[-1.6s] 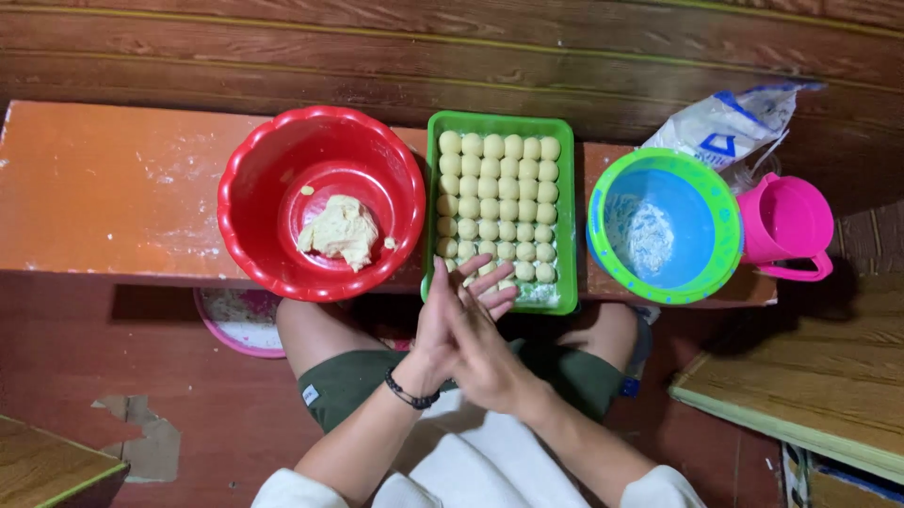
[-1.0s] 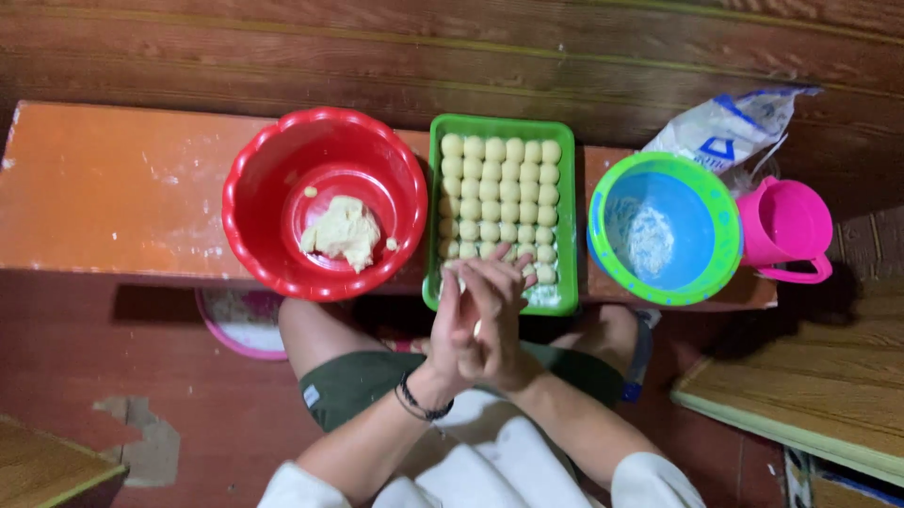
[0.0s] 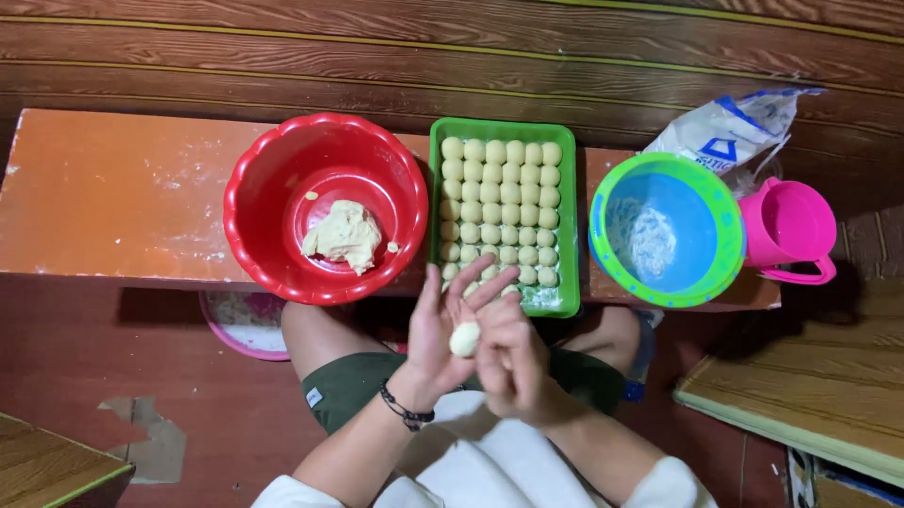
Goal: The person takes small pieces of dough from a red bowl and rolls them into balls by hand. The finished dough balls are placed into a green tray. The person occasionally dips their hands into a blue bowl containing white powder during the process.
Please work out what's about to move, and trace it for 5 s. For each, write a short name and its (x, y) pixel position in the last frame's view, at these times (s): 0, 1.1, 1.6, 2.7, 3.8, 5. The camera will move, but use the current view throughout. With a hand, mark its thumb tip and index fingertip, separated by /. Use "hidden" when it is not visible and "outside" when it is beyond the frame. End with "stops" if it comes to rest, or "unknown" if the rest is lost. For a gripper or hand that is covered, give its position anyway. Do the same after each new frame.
left hand: (432, 269)/(491, 263) (431, 288)/(497, 259) (424, 303)/(491, 265) (445, 305)/(505, 276) (427, 295)/(502, 277) (445, 319)/(489, 268)
right hand: (480, 349)/(475, 347) (472, 368)/(490, 371) (470, 390)/(485, 393) (474, 372)/(490, 380) (470, 379)/(490, 379) (484, 351)/(492, 358)

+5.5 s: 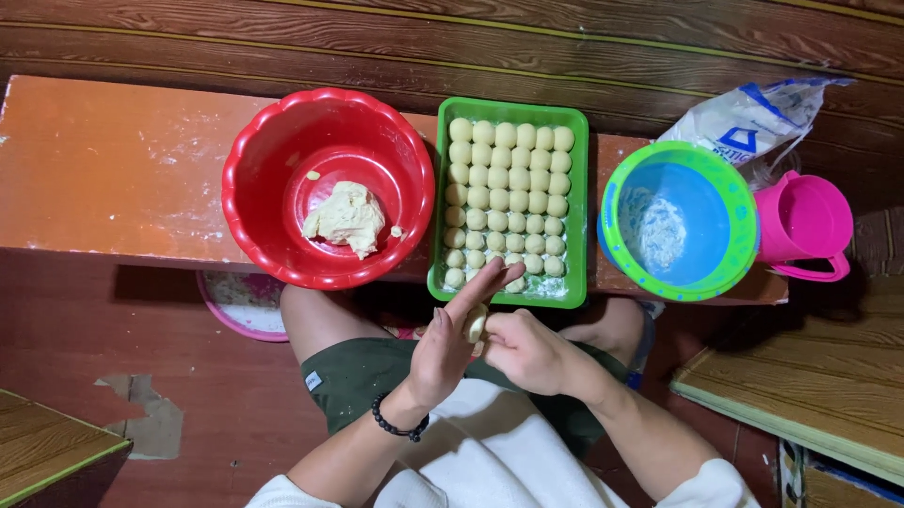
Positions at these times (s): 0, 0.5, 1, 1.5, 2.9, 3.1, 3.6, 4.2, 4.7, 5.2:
small piece of pale dough: (476, 327) (474, 337) (475, 342) (482, 347) (516, 369) (498, 333) (489, 308) (490, 301) (487, 303) (502, 301)
left hand: (440, 311)/(500, 261) (448, 300)/(532, 280) (460, 324)/(530, 280) (471, 327)/(537, 287) (503, 353)/(513, 345) (486, 328)/(494, 316) (490, 325)/(485, 277) (489, 312)/(491, 275) (495, 315)/(492, 276) (492, 310)/(494, 288)
right hand: (491, 345)/(498, 356) (484, 367)/(500, 375) (482, 383)/(498, 382) (491, 383)/(507, 380) (541, 405)/(558, 393) (543, 353)/(547, 351) (499, 316)/(496, 291) (499, 307)/(500, 288) (496, 312)/(494, 302) (507, 304)/(510, 285)

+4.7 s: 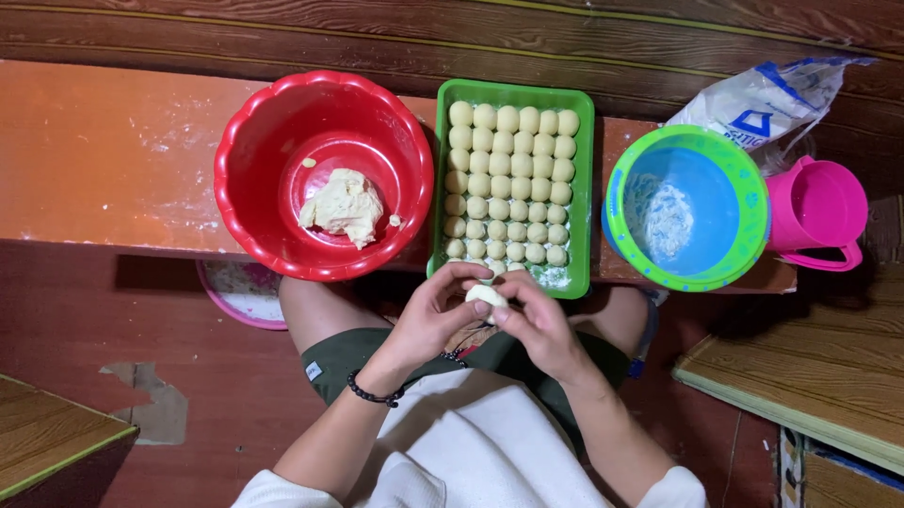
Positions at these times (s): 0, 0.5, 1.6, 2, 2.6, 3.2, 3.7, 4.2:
left hand: (493, 309)/(490, 269) (491, 305)/(493, 281) (480, 299)/(486, 289) (473, 275)/(479, 265) (501, 316)/(496, 297) (495, 317)/(489, 283) (484, 301)/(483, 277) (473, 287)/(473, 272)
right hand: (495, 305)/(493, 295) (507, 297)/(509, 277) (515, 289)/(498, 283) (498, 304)/(497, 285) (498, 313)/(504, 277) (504, 305)/(501, 289) (511, 291)/(511, 276) (507, 283)/(506, 272)

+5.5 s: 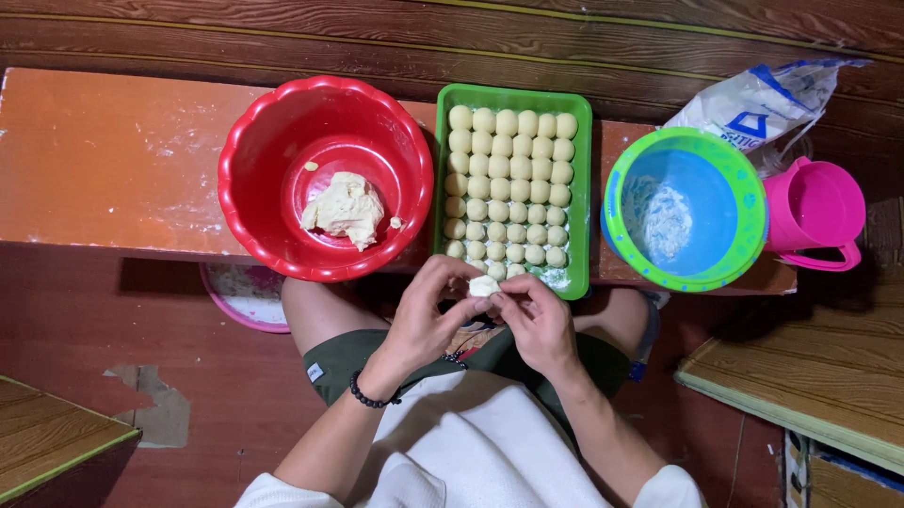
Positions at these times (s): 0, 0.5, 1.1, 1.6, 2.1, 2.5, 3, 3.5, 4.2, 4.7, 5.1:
small piece of pale dough: (483, 286) (481, 298) (488, 301) (482, 315) (490, 289) (485, 280) (482, 269) (485, 276) (479, 287) stops
left hand: (484, 295)/(480, 272) (480, 298)/(478, 278) (480, 309)/(485, 284) (471, 300)/(479, 291) (472, 294)/(487, 282) (480, 293)/(464, 274) (480, 282)/(471, 278) (489, 295)/(483, 256) (486, 300)/(483, 265) (487, 300)/(483, 271) (489, 306)/(486, 274)
right hand: (497, 296)/(499, 286) (493, 296)/(490, 286) (507, 301)/(498, 282) (502, 314)/(495, 292) (497, 302)/(499, 281) (501, 290)/(507, 282) (499, 278)/(492, 279) (502, 284)/(506, 277) (493, 290)/(493, 271) stops

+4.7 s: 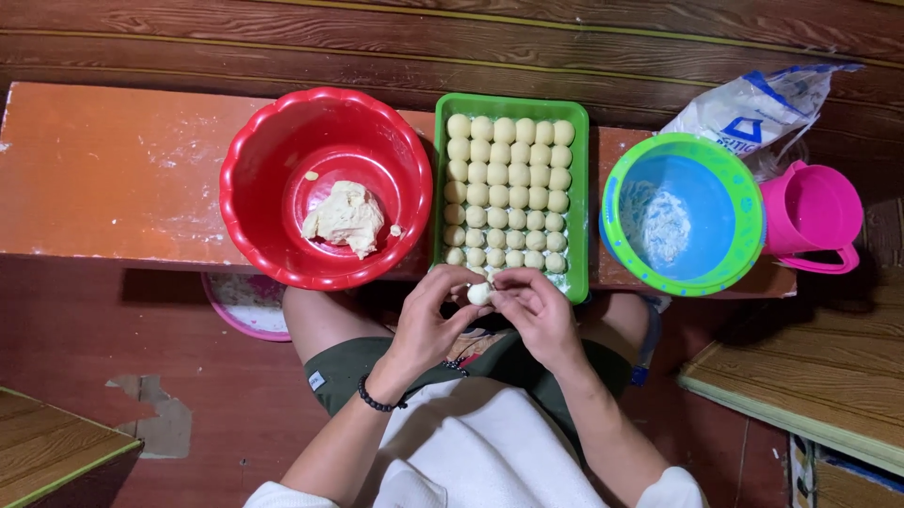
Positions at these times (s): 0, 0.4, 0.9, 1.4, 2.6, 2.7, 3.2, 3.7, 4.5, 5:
right hand: (495, 295)/(497, 273) (493, 300)/(497, 278) (493, 297)/(495, 282) (493, 301)/(493, 288) (485, 305)/(485, 292) (483, 307)/(484, 296) (491, 299)/(489, 290) (495, 298)/(493, 286) (495, 296)/(498, 275) (497, 300)/(494, 275)

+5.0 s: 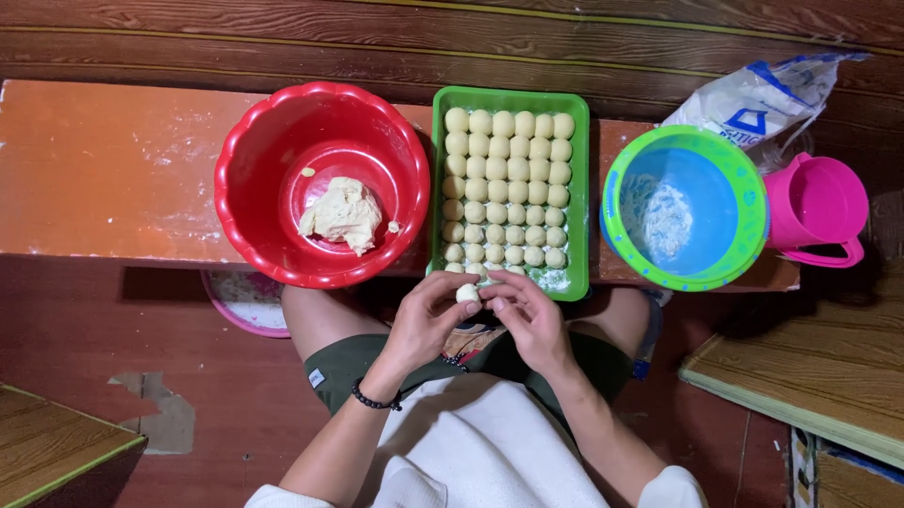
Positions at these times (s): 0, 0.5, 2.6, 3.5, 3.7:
small piece of pale dough: (468, 294) (468, 297) (446, 257) hidden hidden
left hand: (482, 306)/(479, 276) (470, 294)/(468, 284) (404, 199)/(454, 177) (418, 223)/(467, 205) (431, 271)/(486, 238)
right hand: (496, 298)/(493, 272) (475, 314)/(478, 277) (416, 263)/(423, 202) (391, 309)/(407, 231) (418, 284)/(428, 213)

